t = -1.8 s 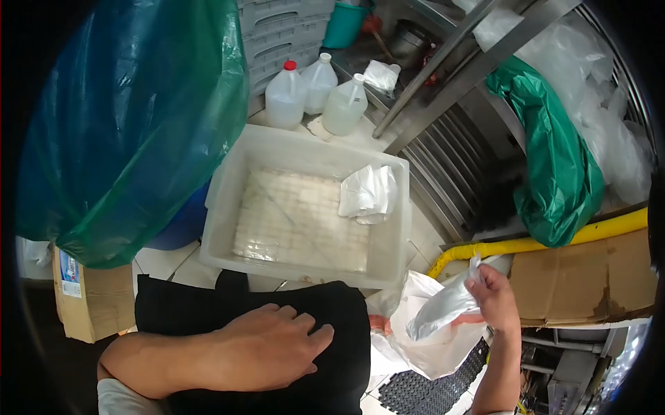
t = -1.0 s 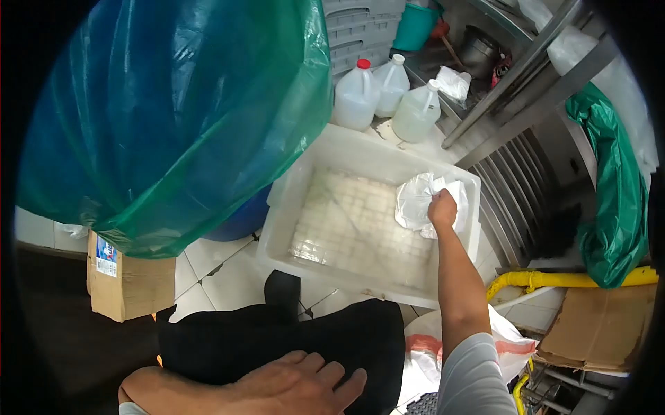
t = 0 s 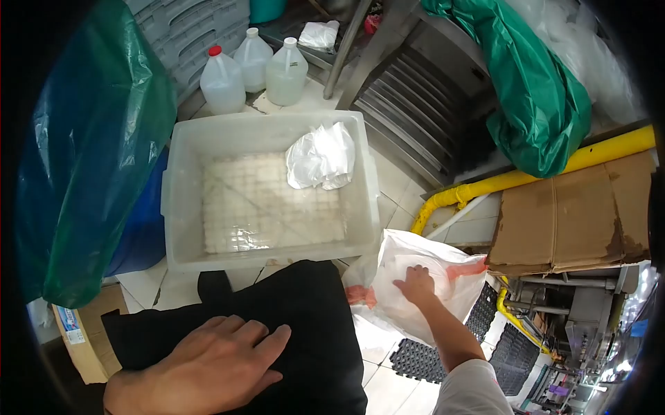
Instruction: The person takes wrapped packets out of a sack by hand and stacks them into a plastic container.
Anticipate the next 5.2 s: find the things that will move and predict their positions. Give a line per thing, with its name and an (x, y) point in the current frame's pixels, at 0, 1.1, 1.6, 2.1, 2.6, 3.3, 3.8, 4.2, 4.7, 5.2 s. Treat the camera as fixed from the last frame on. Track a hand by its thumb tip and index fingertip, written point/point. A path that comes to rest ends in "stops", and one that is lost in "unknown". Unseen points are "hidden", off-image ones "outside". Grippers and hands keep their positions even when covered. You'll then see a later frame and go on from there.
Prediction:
white plastic-wrapped packet: hidden (407, 285) (415, 281) (333, 184) (293, 158) stops
white plastic-wrapped packet: hidden hidden hidden hidden hidden hidden hidden hidden (416, 277) (403, 276)
left hand: (277, 377)/(285, 333) (278, 369)/(285, 322) (273, 368)/(278, 323) (261, 369)/(263, 326) (237, 382)/(239, 355) (273, 376)/(279, 332) (278, 372)/(283, 330) (276, 369)/(279, 327) (273, 366)/(278, 326) (278, 373)/(280, 328)
right hand: (396, 282)/(410, 272) (428, 278)/(424, 271) (442, 275)/(444, 266) (358, 179)/(366, 170) (304, 148)/(304, 145) (380, 285)/(383, 278) (359, 284)/(357, 278) (373, 276)/(373, 272) (432, 277)/(429, 273) (404, 272)/(426, 258)

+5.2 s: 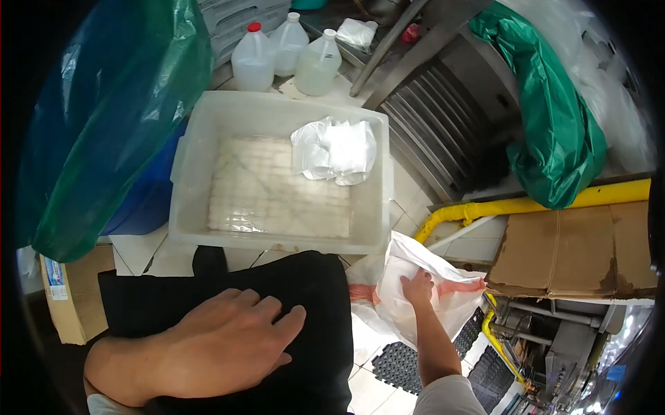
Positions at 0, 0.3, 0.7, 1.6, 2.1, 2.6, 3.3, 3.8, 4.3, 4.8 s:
white plastic-wrapped packet: (400, 282) (408, 287) (402, 285) (407, 289) (410, 291) (405, 292) (405, 289) (388, 201) (300, 149) (296, 150)
left hand: (283, 360)/(293, 314) (284, 359)/(294, 314) (284, 357)/(296, 312) (287, 358)/(296, 314) (284, 358)/(294, 313) (280, 358)/(292, 312) (279, 361)/(290, 319) (271, 363)/(280, 324) (238, 368)/(241, 350) (264, 369)/(276, 324)
right hand: (403, 278)/(425, 268) (419, 287)/(426, 289) (414, 285)/(423, 287) (379, 294)/(381, 275) (424, 281)/(424, 273) (408, 305)/(426, 291) (417, 277)/(420, 284) (430, 183)/(423, 191) (309, 132)/(312, 140) (389, 201)/(385, 206)

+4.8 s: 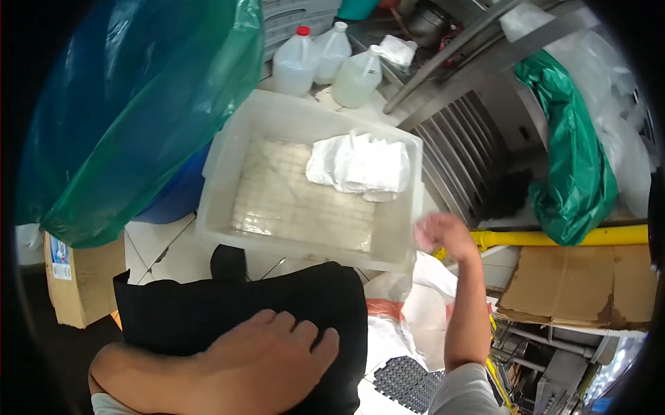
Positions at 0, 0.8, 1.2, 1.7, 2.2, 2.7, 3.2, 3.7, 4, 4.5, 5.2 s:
white plastic-wrapped packet: hidden (423, 308) (426, 303) (419, 308) (420, 304) (372, 204) (314, 160) (305, 162) stops
left hand: (317, 380)/(332, 338) (328, 374)/(344, 332) (327, 375)/(344, 334) (323, 375)/(337, 335) (322, 371)/(335, 332) (313, 379)/(329, 339) (286, 377)/(284, 362) (312, 368)/(326, 324) (330, 370)/(351, 326) (334, 379)/(352, 335) (318, 376)/(333, 335)
right hand: (423, 225)/(418, 229) (407, 308)/(414, 302) (447, 302)/(445, 301) (421, 307)/(417, 306) (426, 301)/(429, 299) (401, 195)/(395, 188) (330, 156)/(334, 157) (431, 260)/(424, 261) (391, 308)/(394, 301) (377, 308)/(383, 298) (404, 304)/(410, 304)

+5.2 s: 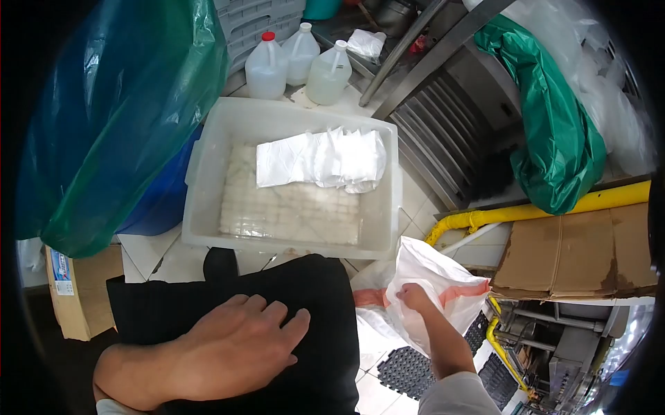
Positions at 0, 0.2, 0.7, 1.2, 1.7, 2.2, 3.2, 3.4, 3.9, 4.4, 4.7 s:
white plastic-wrapped packet: (408, 308) (413, 302) (438, 231) (257, 157) (288, 157) stops
left hand: (287, 361)/(299, 318) (286, 358)/(297, 315) (282, 359)/(293, 317) (241, 360)/(250, 332) (230, 355)/(238, 316) (226, 353)/(233, 311) (249, 365)/(253, 327) (255, 368)/(263, 325) (281, 360)/(294, 314) (290, 350)/(302, 306) (289, 354)/(300, 309)
right hand: (397, 293)/(404, 293) (417, 293)/(424, 297) (471, 225)/(466, 221) (269, 146)/(274, 153) (294, 155)/(300, 155) (300, 153)/(306, 154) (314, 142)/(320, 146) (314, 143)/(319, 141) (403, 288)/(404, 289) (398, 299)/(403, 294) (421, 292)/(418, 290)

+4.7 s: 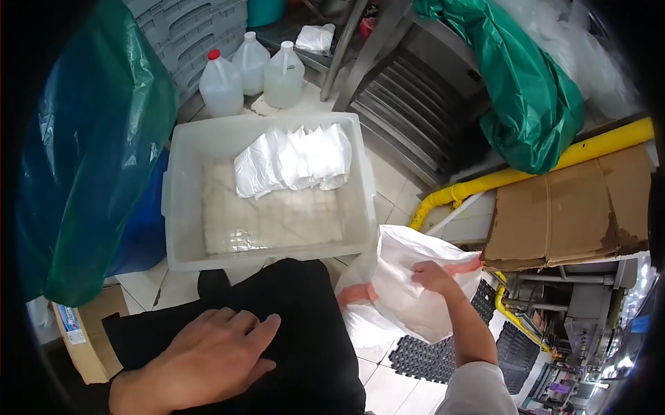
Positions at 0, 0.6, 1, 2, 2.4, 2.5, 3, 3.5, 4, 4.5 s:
white plastic-wrapped packet: (406, 289) (409, 267) (256, 179) (247, 169) stops
left hand: (266, 364)/(268, 320) (240, 356)/(238, 315) (237, 365)/(234, 321) (253, 366)/(258, 319) (257, 364)/(262, 317) unknown
right hand: (413, 277)/(410, 276) (420, 258)/(416, 258) (261, 153)/(252, 158) (387, 261)/(386, 263) (352, 297)/(353, 288) (346, 299)/(347, 291) (349, 289)/(349, 283) (418, 264)/(413, 256) (415, 275)/(425, 266) (405, 281)/(412, 274)

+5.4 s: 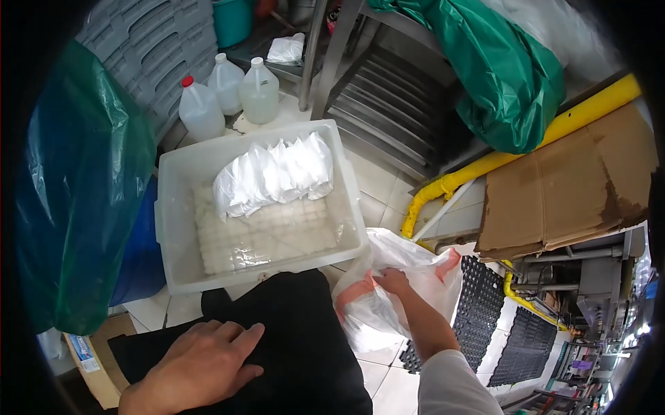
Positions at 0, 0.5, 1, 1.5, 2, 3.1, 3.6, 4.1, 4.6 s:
white plastic-wrapped packet: (390, 271) (395, 275) (330, 213) (214, 199) (214, 199) (214, 199) (214, 199) (212, 195) (215, 200)
white plastic-wrapped packet: hidden hidden hidden hidden hidden (405, 289) (421, 250) (259, 218) (313, 250)
left hand: (257, 373)/(256, 331) (249, 368)/(246, 327) (245, 372)/(240, 334) (234, 377)/(227, 337) (250, 371)/(249, 328) (252, 361)/(249, 321) (239, 361)/(234, 325) (213, 210)/(209, 214) (216, 203)/(221, 205)
right hand: (375, 277)/(382, 273) (386, 272)/(392, 269) (302, 191)/(301, 181) (230, 186)/(237, 185) (377, 317)/(375, 310) (399, 285)/(400, 281) (461, 252)/(445, 241) (283, 226)/(274, 215) (338, 272)/(330, 250)

